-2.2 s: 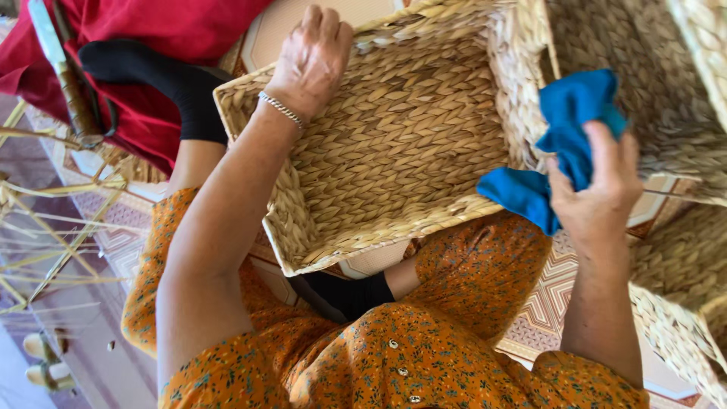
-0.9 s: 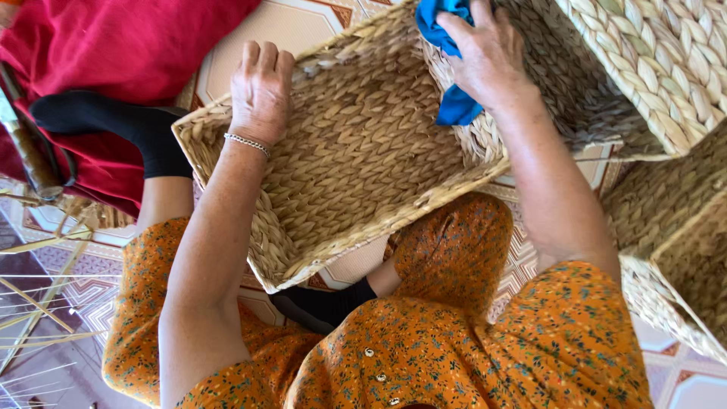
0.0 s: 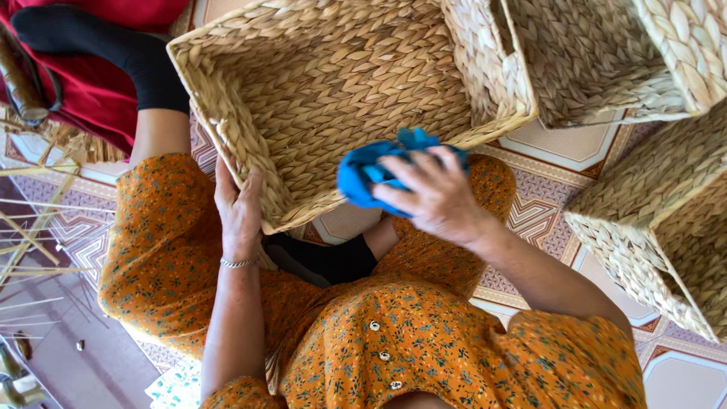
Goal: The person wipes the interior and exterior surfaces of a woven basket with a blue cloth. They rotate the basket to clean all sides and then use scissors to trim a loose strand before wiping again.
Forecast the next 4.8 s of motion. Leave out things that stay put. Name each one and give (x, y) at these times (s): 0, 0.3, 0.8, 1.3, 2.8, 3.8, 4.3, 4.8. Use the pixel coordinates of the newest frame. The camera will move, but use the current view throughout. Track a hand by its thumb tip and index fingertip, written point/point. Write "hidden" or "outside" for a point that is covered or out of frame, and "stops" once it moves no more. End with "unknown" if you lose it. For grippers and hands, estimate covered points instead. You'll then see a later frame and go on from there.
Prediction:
blue cloth: (386, 170) (483, 122) (304, 205) (506, 114) (377, 81) (360, 176) (440, 143) (596, 14)
rectangular woven basket: (346, 97) (349, 100) (360, 87) (348, 70) outside hidden hidden hidden
rectangular woven basket: (619, 57) (619, 57) (619, 57) (619, 57) (619, 57) outside (362, 25) (375, 124)
left hand: (257, 167)/(232, 137) (258, 169)/(231, 143) (250, 158)/(226, 132) (266, 179)/(252, 143) outside outside (298, 16)/outside (285, 191)/(219, 137)
right hand: (392, 190)/(375, 189) (473, 158)/(480, 132) (321, 239)/(308, 231) (504, 133)/(534, 114) (400, 48)/(388, 38) (367, 172)/(344, 148) (461, 130)/(461, 92) (557, 61)/(589, 37)

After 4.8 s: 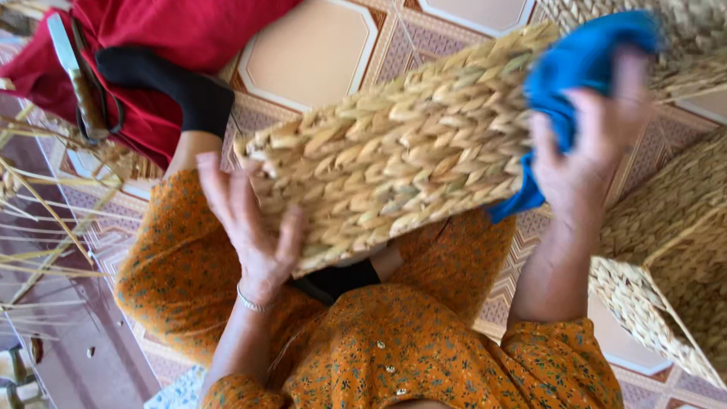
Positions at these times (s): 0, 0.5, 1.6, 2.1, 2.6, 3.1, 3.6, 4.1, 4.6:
blue cloth: (577, 85) (316, 182) (405, 99) (380, 105) (485, 66) (282, 180) (594, 108) (260, 244) (548, 144)
rectangular woven basket: (398, 153) (421, 135) (400, 143) (389, 146) (377, 161) (388, 145) (381, 163) (394, 159) (374, 175)
left hand: (310, 211)/(262, 160) (269, 195)/(253, 160) (276, 191)/(247, 157) (314, 236)/(250, 163) (305, 229)/(247, 162) (293, 225)/(242, 163) (290, 221)/(240, 165) (272, 200)/(234, 162) (254, 207)/(233, 169)
right hand: (547, 119)/(572, 102) (293, 230)/(286, 198) (407, 144)/(401, 122) (356, 167)/(361, 142) (474, 78)/(476, 47) (296, 235)/(282, 199) (562, 137)/(580, 108) (285, 300)/(268, 280) (525, 171)/(539, 146)

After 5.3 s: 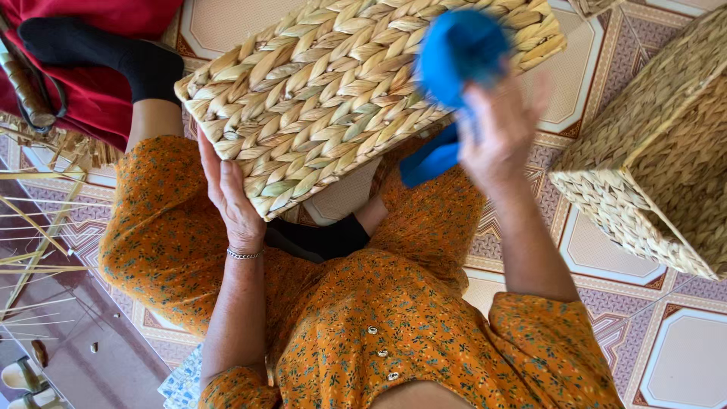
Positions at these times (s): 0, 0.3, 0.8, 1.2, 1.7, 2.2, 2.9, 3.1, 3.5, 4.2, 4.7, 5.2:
blue cloth: (460, 68) (514, 37) (338, 150) (453, 45) (329, 152) (490, 17) (439, 69) (407, 93) outside (193, 37) outside (476, 56)
rectangular woven basket: (369, 91) (354, 81) (376, 70) (357, 52) (340, 46) (340, 18) outside outside outside outside outside (267, 41)
left hand: (224, 161)/(200, 124) (261, 182)/(207, 138) (290, 176)/(220, 146) (303, 161)/(222, 131) (305, 157)/(237, 129) (306, 160)/(257, 110) (311, 59)/outside (339, 11)/outside (283, 108)/outside (293, 79)/(227, 21) (258, 93)/(111, 36) (390, 145)/(398, 115)
right hand: (461, 94)/(465, 82) (480, 82)/(492, 53) (369, 168)/(356, 162) (434, 91)/(445, 60) (351, 178)/(339, 163) (477, 63)/(507, 23) (464, 43)/(495, 31) (421, 48)/(440, 28) outside (252, 79)/(238, 62) outside (560, 35)/outside

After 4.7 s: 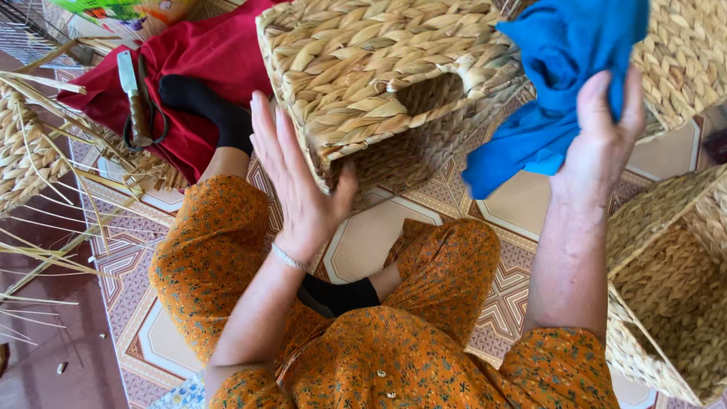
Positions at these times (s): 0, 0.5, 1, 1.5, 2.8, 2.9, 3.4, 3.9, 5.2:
blue cloth: (562, 85) (497, 176) (487, 172) (428, 215) (475, 220) (478, 222) (435, 208) (620, 78) (286, 107)
rectangular woven basket: (392, 91) (415, 134) (415, 134) (415, 134) (415, 134) (415, 134) (415, 134) (415, 134) (411, 60)
left hand: (343, 165)/(288, 111) (418, 228)/(428, 207) (437, 217)/(428, 208) (436, 216)/(450, 213) (422, 304)/(434, 266) (417, 274)/(410, 220) (429, 226)/(418, 228) (369, 171)/(297, 110) (360, 166)/(341, 124)
right hand: (607, 72)/(619, 42) (558, 173)/(536, 139) (559, 185)/(517, 154) (492, 216)/(461, 181) (483, 224)/(470, 205) (483, 235)/(471, 209) (461, 252)/(480, 196) (616, 91)/(660, 32) (302, 148)/(266, 86)

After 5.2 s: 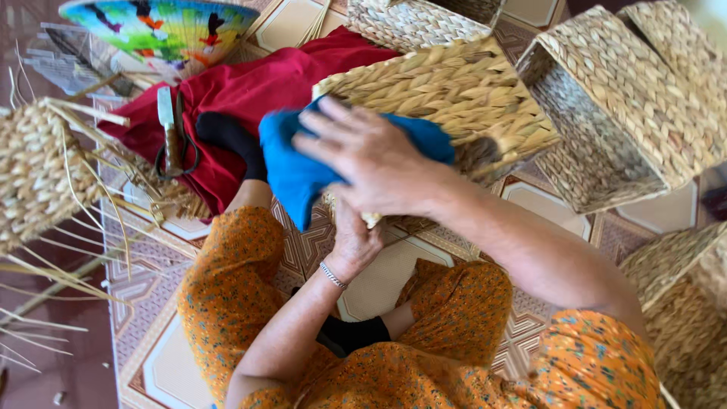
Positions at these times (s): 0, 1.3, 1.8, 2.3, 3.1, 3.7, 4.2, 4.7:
blue cloth: (324, 153) (495, 52) (351, 101) (450, 97) (590, 176) (447, 209) (466, 211) (511, 175)
rectangular woven basket: (437, 119) (417, 130) (393, 115) (408, 147) (418, 172) (377, 176) (367, 177) (380, 185)
left hand: (379, 208)/(365, 168) (386, 184)/(348, 138) (382, 174)/(351, 129) (376, 181)/(342, 141) (345, 188)/(317, 140) (304, 110)/(288, 110) (291, 143)/(262, 111) (322, 230)/(307, 224)
right hand: (333, 190)/(309, 135) (497, 64)/(504, 30) (389, 117)/(360, 70) (451, 115)/(451, 71) (610, 180)/(657, 173) (440, 213)/(454, 203) (457, 211)/(475, 204) (510, 170)/(542, 156)

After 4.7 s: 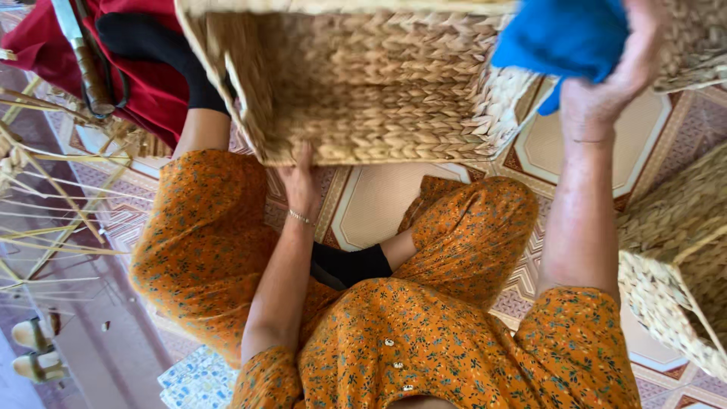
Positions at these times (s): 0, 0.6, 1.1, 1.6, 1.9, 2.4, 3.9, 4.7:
blue cloth: (562, 40) (575, 148) (480, 56) (306, 110) (431, 56) (339, 83) (310, 99) (454, 12)
rectangular woven basket: (363, 80) (386, 94) (367, 87) (392, 75) (392, 81) (395, 80) (379, 85) (387, 81)
left hand: (309, 142)/(294, 134) (336, 174)/(286, 88) (277, 146)/(218, 76) (247, 125)/(216, 82) (256, 132)/(220, 84) (248, 128)/(217, 85) (304, 172)/(284, 125) (265, 146)/(234, 107)
right hand: (562, 30)/outside (596, 153)/(614, 110) (455, 142)/(542, 17) (258, 161)/(247, 91) (429, 96)/(442, 48) (325, 126)/(341, 78) (335, 121)/(302, 63) (454, 33)/outside

